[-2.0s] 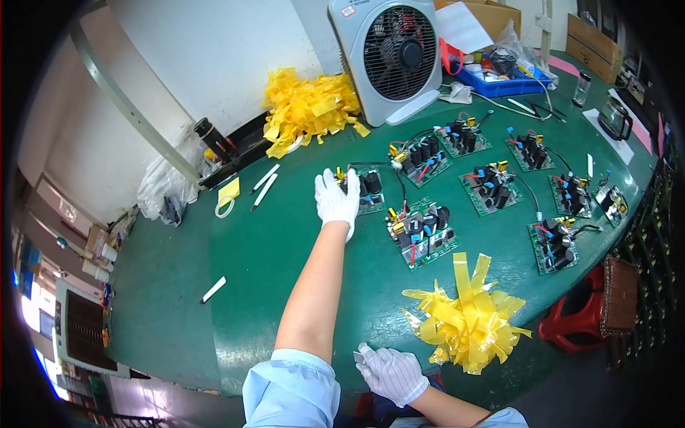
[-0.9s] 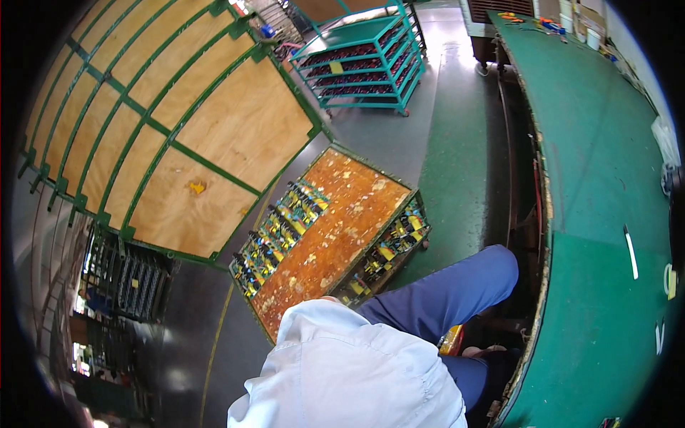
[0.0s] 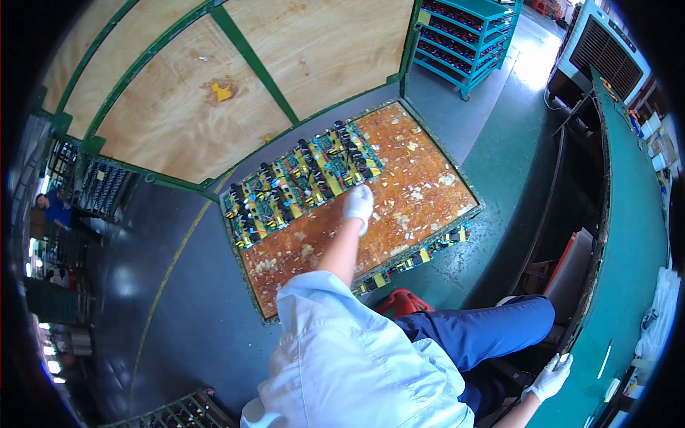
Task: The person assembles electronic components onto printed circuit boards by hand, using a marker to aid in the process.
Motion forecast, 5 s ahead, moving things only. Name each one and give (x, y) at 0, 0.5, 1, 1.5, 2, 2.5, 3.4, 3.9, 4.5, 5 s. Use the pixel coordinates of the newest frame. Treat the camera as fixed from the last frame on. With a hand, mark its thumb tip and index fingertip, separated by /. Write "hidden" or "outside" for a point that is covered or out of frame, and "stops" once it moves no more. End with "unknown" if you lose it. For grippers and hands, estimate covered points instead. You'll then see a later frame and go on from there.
large green circuit board: (348, 156) (351, 152) (356, 158) (411, 157) (582, 312) (545, 420) outside (555, 424) (559, 425) (562, 426)
small metal blade: hidden hidden hidden hidden hidden outside (501, 423) outside (499, 421) (500, 418)
left hand: (367, 186)/(369, 193) (355, 167)/(333, 151) (354, 173)/(337, 155) (368, 166)/(377, 162) (530, 272)/(542, 285) (528, 379)/(527, 392) (527, 394)/(522, 396) (520, 385)/(513, 391) (530, 385)/(523, 391) (534, 384)/(530, 394)
right hand: (557, 355)/(570, 355) (552, 369)/(564, 367) (551, 381)/(561, 381) (549, 370)/(559, 370) (535, 381)/(545, 382) outside (491, 427)/outside (492, 426)/outside (489, 426)/(501, 425) (491, 424)/(504, 422)

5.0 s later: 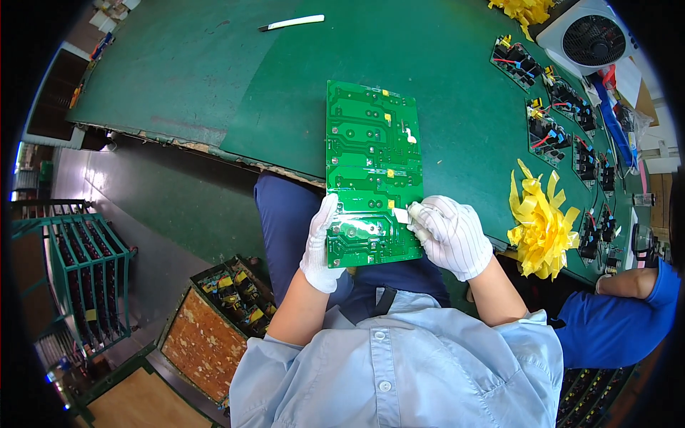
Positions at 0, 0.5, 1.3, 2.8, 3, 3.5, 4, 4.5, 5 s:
small metal blade: (402, 216) (414, 200) (411, 198) (401, 189) (399, 190) (395, 187) (414, 138) (402, 129) (396, 132)
right hand: (415, 227)/(410, 208) (419, 211)/(420, 193) (423, 209)/(408, 168) (412, 198)/(411, 183) (408, 199)/(410, 188) (402, 195)/(402, 180) (419, 140)/(406, 108) (411, 135)/(409, 109) (403, 138)/(411, 136)

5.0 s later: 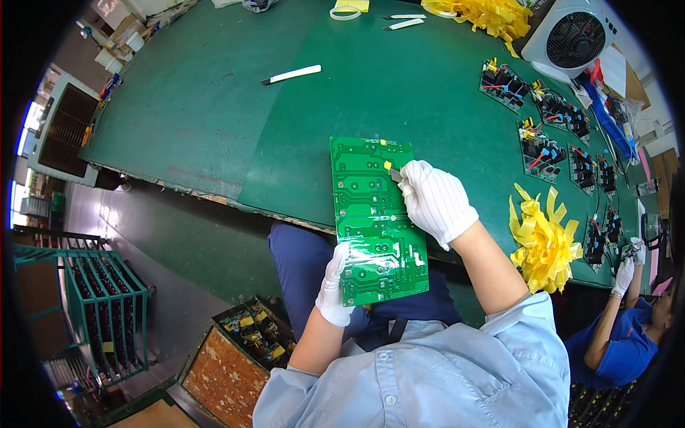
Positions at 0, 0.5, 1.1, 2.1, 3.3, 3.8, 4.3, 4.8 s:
large green circuit board: (379, 219) (378, 218) (380, 218) (387, 217) (361, 182) (378, 199) (375, 197) (372, 199)
small metal blade: (396, 175) (399, 173) (394, 152) hidden (483, 265) (470, 257) (437, 251) (435, 250)
left hand: (338, 247)/(358, 236) (335, 248)/(355, 232) (340, 249)/(358, 237) (346, 239)/(370, 229) (373, 259)/(337, 197) (335, 234)/(369, 186) (422, 261)/(434, 226) (416, 258)/(429, 224)
right hand: (403, 181)/(410, 178) (403, 175)/(384, 151) (404, 155)/(400, 130) (421, 142)/(409, 123) (483, 274)/(496, 240) (471, 257)/(476, 245) (445, 259)/(445, 249) (441, 262)/(445, 251)

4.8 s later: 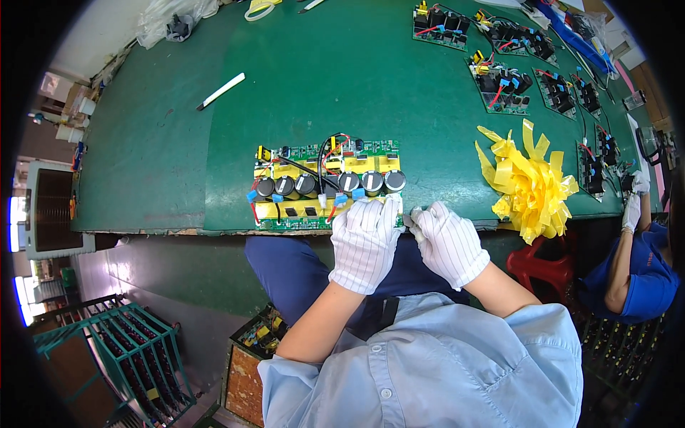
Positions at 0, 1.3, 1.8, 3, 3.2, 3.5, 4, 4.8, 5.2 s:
small metal blade: (408, 220) (405, 208) (407, 198) hidden hidden hidden hidden hidden hidden
long yellow tape strip: (302, 210) (302, 210) (302, 210) (295, 213) (357, 197) (353, 196) (340, 189) (350, 173) (346, 159)
left hand: (393, 233)/(393, 196) (390, 226)/(393, 199) (376, 216)/(371, 202) (382, 196)/(371, 173) (383, 216)/(381, 211) (385, 222)/(385, 214) (338, 207)/(306, 189) (366, 214)/(336, 187) (365, 214)/(337, 188)
right hand: (418, 232)/(419, 220) (413, 212)/(404, 204) (412, 198)/(396, 192) (402, 190)/(381, 174) (399, 184)/(380, 166) (398, 182)/(376, 169) (386, 170)/(364, 154) (387, 155)/(369, 144) (376, 138)/(357, 129)

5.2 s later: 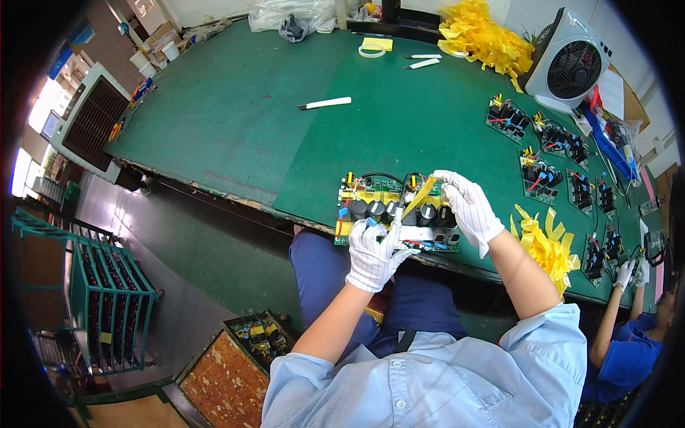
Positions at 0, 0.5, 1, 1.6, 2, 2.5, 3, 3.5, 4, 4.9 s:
large green circuit board: (398, 214) (402, 214) (414, 211) stops
long yellow tape strip: (420, 197) (404, 193) (431, 174) (530, 282) (530, 284) (521, 284) (523, 286) (526, 289) (526, 289) hidden
left hand: (409, 249)/(397, 220) (409, 244)/(408, 230) (415, 255)/(419, 247) (400, 255)/(407, 244) (419, 270)/(427, 254) (422, 280)/(433, 263) (414, 272)/(423, 255) (413, 274)/(421, 260) (413, 274)/(422, 258) (390, 249)/(403, 193)
right hand: (443, 190)/(430, 179) (439, 169)/(424, 159) (492, 150)/(477, 131) (561, 308)/(561, 291) (560, 306)/(564, 283) (533, 310)/(561, 297) (533, 310)/(559, 300) (542, 314)/(569, 295) (508, 345)/(528, 317) (456, 244)/(461, 207)

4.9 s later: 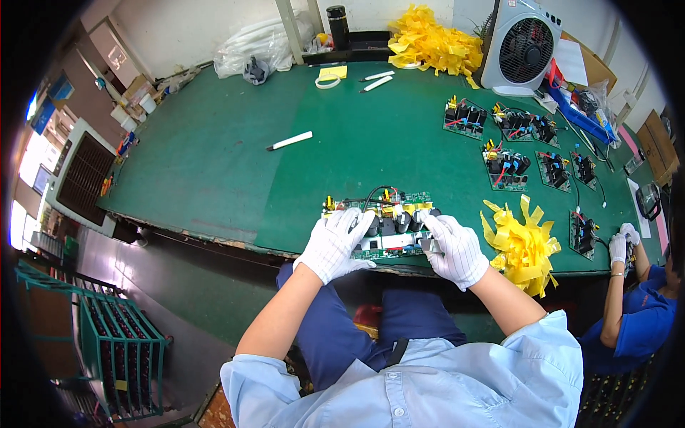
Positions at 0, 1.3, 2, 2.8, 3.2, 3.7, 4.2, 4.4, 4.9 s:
large green circuit board: (382, 227) (357, 188) (360, 185) (357, 175) (399, 176) (380, 208) (384, 239) (382, 242) (383, 253)
small circuit board with capacitors: hidden hidden hidden hidden (298, 206) (293, 188) (291, 196) stops
small metal blade: (426, 245) hidden hidden hidden hidden hidden hidden hidden (412, 260)
left hand: (368, 266)/(369, 212) (357, 174)/(331, 161) (352, 164)/(331, 166) (346, 147)/(328, 172) (291, 155)/(277, 172) (314, 190)/(291, 169) (389, 233)/(382, 210) (404, 248)/(395, 235) (398, 218)/(394, 209)
right hand: (428, 250)/(423, 213) (368, 173)/(368, 161) (361, 166)/(369, 157) (356, 149)/(368, 151) (408, 136)/(414, 137) (352, 228)/(352, 196) (383, 299)/(378, 273) (431, 265)/(440, 246) (423, 270)/(426, 263)

